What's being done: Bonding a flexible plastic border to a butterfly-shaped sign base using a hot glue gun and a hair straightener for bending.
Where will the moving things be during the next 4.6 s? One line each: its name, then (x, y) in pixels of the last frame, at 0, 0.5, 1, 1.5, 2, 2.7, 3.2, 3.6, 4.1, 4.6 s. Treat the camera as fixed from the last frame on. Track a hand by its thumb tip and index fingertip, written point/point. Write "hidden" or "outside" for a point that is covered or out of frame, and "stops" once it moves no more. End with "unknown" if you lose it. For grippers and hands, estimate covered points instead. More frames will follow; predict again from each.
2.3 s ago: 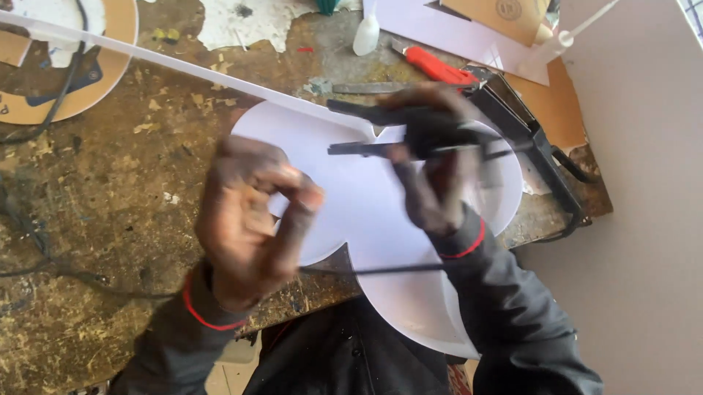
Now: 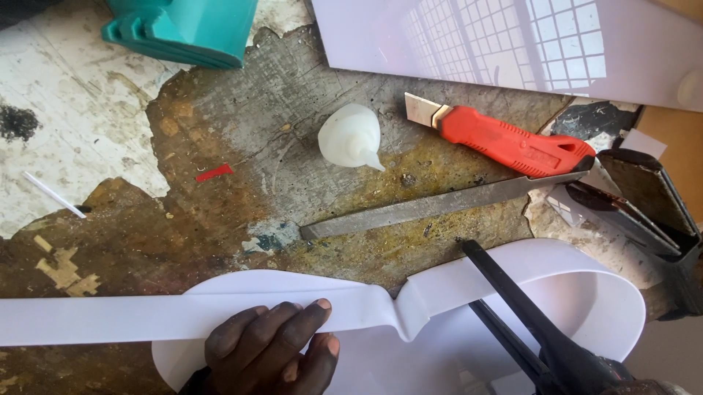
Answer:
black hair straightener: (555, 351) (567, 369) outside outside outside outside outside (415, 389) (420, 379) (416, 379)
long white plastic border strip: (187, 318) (188, 316) (189, 315) (117, 319) (71, 316) (135, 321) (168, 319) (172, 320) (167, 319) (163, 321)
left hand: (331, 343)/(328, 342) (331, 332)/(331, 336) (338, 332)/(328, 342) (313, 349)/(304, 376) (322, 356)/(310, 368) (320, 345)/(314, 359) (332, 335)/(324, 345) (334, 335)/(322, 347) (339, 331)/(324, 345) (339, 329)/(323, 342)

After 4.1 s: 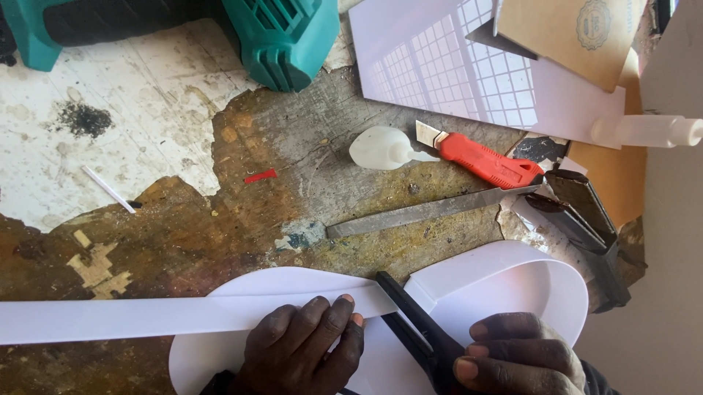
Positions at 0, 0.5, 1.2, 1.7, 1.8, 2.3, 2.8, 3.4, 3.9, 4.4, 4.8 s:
black hair straightener: (437, 349) (436, 347) (439, 347) (438, 348) (438, 353) outside outside outside outside outside outside
long white plastic border strip: (192, 315) (188, 316) (178, 315) (179, 315) (175, 316) outside hidden outside outside outside hidden
left hand: (362, 316)/(351, 328) (363, 312)/(353, 323) (363, 313)/(351, 325) (362, 315)/(353, 322) (361, 316)/(353, 320) (355, 319)/(352, 326) (363, 327)/(349, 330) (358, 313)/(352, 312) (342, 299)/(339, 297) (292, 323)/(277, 328) (303, 334)/(300, 327)
right hand: (456, 377)/(467, 364) (450, 382)/(465, 359) (452, 374)/(464, 356) (462, 387)/(481, 365) outside/(519, 391) outside/(477, 383) outside outside outside outside outside

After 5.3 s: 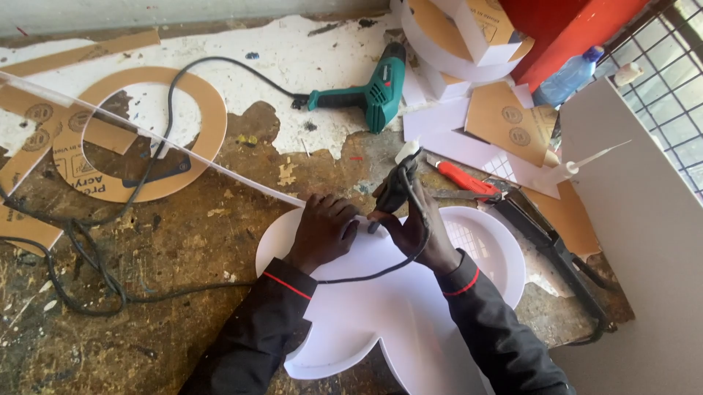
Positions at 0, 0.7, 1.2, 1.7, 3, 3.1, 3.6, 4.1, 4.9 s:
black hair straightener: (395, 189) (395, 191) (396, 190) (397, 191) (388, 182) (384, 182) (399, 203) (426, 205) (311, 170)
white butterfly-shaped sign base: (387, 296) (387, 296) (387, 296) (387, 296) (387, 296) (387, 296) (408, 296) (415, 293) (415, 293)
long white plastic border strip: (198, 157) (208, 163) (214, 166) (206, 160) (216, 174) (216, 174) (221, 188) (235, 175) (256, 193)
left hand: (356, 222)/(357, 216) (355, 221)/(354, 218) (353, 222)/(358, 209) (345, 219)/(359, 212) (358, 289)/(362, 260) (361, 292)/(360, 263) (384, 306)/(378, 281) (354, 237)/(357, 234) (353, 240)/(362, 234)
right hand: (369, 212)/(378, 193) (369, 216)/(380, 198) (368, 214)/(381, 199) (368, 214)/(379, 198) (370, 219)/(386, 201) (368, 222)/(386, 203) (372, 241)/(387, 226) (396, 238)/(406, 221) (376, 212)/(387, 210)

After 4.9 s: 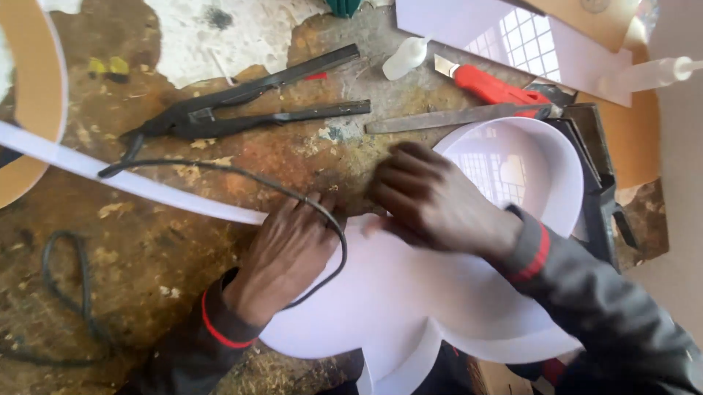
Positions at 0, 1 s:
long white plastic border strip: (154, 191) (228, 213)
left hand: (328, 227)/(341, 213) (349, 233)/(345, 233)
right hand: (359, 223)/(376, 199) (394, 210)/(392, 213)

